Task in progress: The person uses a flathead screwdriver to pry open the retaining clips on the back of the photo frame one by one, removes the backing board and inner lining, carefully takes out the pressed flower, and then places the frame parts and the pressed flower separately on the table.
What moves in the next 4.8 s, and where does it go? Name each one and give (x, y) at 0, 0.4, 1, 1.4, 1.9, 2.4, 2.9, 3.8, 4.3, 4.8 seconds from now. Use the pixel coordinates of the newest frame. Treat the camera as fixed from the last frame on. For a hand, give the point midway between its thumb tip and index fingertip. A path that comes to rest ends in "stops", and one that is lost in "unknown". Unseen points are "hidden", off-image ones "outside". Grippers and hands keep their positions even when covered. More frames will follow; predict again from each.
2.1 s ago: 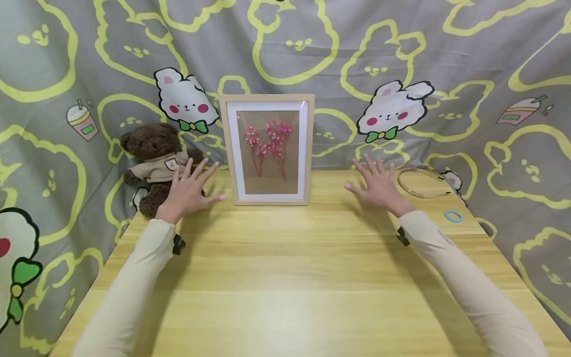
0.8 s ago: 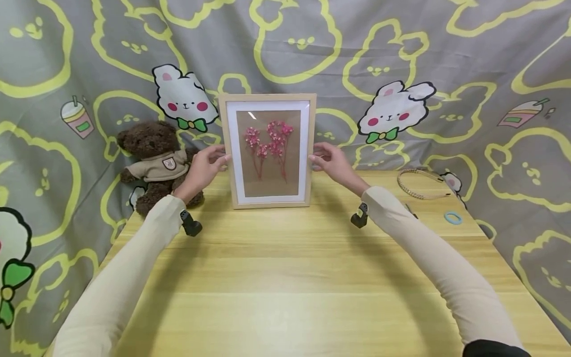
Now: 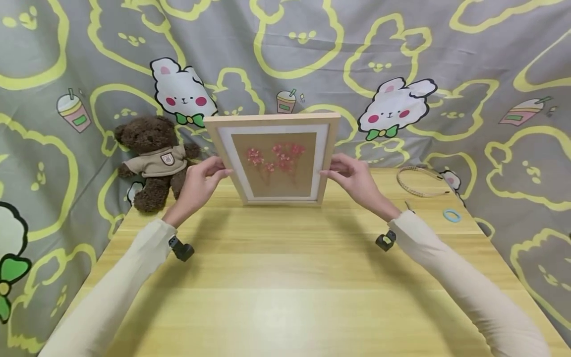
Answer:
wooden photo frame: (277, 163) (277, 171) (274, 191) (272, 198) (277, 210) (278, 215) stops
left hand: (228, 170) (227, 175) (227, 184) (228, 195) (235, 206) (239, 212) (245, 207) stops
right hand: (324, 170) (325, 179) (324, 190) (320, 197) (316, 206) (317, 209) (316, 212) (345, 205) (396, 198) (413, 220)

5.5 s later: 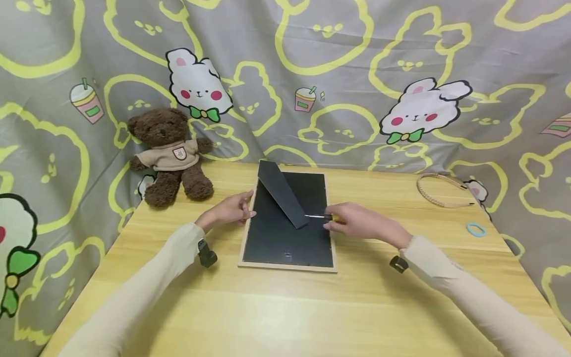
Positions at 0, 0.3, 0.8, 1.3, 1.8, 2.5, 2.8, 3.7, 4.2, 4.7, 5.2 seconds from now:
yellow-handled flathead screwdriver: (331, 217) (306, 223) (275, 229) (274, 229) (273, 228) (274, 227) (273, 227) (262, 229) (273, 229) (273, 226) (315, 224)
right hand: (329, 225) (301, 229) (267, 236) (264, 234) (259, 235) (259, 236) (259, 236) (252, 234) (263, 237) (262, 235) (308, 236)

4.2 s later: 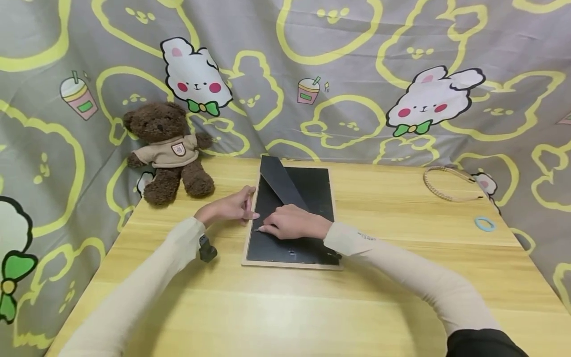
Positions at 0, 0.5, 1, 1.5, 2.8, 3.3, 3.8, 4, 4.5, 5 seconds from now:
wooden photo frame: (294, 215) (293, 215) (294, 214) (308, 225) (322, 220) (332, 221) stops
yellow-handled flathead screwdriver: (277, 227) (277, 224) (320, 222) (338, 237) (334, 241) (309, 246) (310, 228) (305, 225) (300, 226) (300, 225)
left hand: (256, 201) (257, 201) (257, 201) (279, 195) (258, 208) (278, 202) (279, 200) (279, 202) (279, 204) (277, 208)
right hand: (267, 235) (265, 233) (313, 234) (327, 248) (321, 249) (298, 255) (300, 237) (295, 234) (291, 232) (289, 232)

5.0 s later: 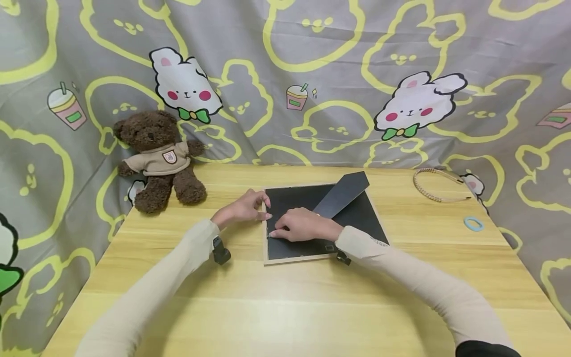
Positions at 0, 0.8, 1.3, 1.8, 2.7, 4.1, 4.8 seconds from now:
yellow-handled flathead screwdriver: (292, 230) (291, 230) (291, 230) (289, 230) (291, 229) (290, 229) (339, 192)
right hand: (281, 237) (282, 237) (282, 237) (279, 239) (281, 237) (280, 236) (320, 205)

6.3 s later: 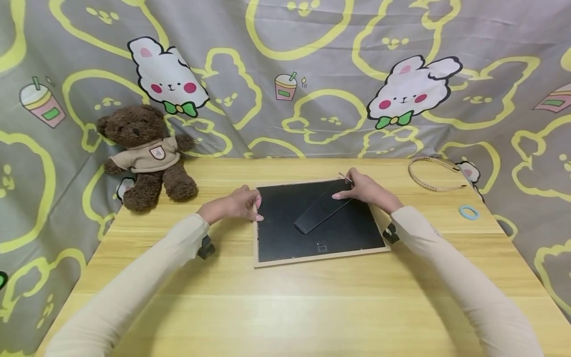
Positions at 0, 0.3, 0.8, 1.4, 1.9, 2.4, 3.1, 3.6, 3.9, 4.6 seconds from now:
yellow-handled flathead screwdriver: (356, 185) (356, 187) (355, 189) (356, 193) (354, 197) (350, 199) (350, 197) (349, 197) (352, 187) (370, 188)
left hand: (259, 214) (277, 209) (323, 206) (323, 205) unknown
right hand: (342, 189) (340, 189) (339, 187) (342, 189) (342, 188) (342, 188) (341, 187) (340, 185) (342, 180) (356, 190)

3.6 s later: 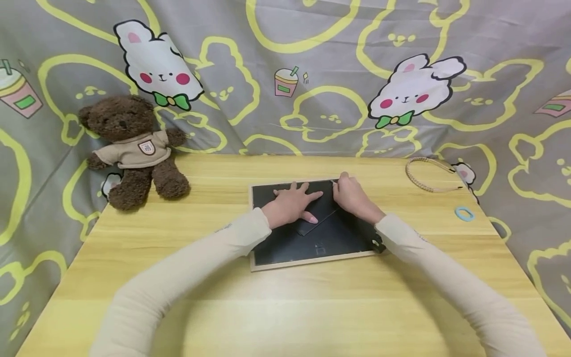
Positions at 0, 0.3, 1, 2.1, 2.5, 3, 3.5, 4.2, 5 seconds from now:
wooden photo frame: (313, 221) (314, 220) (314, 221) (300, 225) (287, 219) (280, 212) (278, 213) stops
yellow-handled flathead screwdriver: (348, 197) (351, 187) (369, 188) (374, 199) (365, 224) (360, 237) (410, 218) (436, 218) (426, 219)
left hand: (320, 207) (300, 203) (255, 226) (233, 232) (230, 192) (233, 188) (231, 190) (230, 191) (227, 193)
right hand: (338, 185) (341, 180) (355, 190) (362, 209) (353, 232) (342, 236) (402, 213) (435, 213) (427, 212)

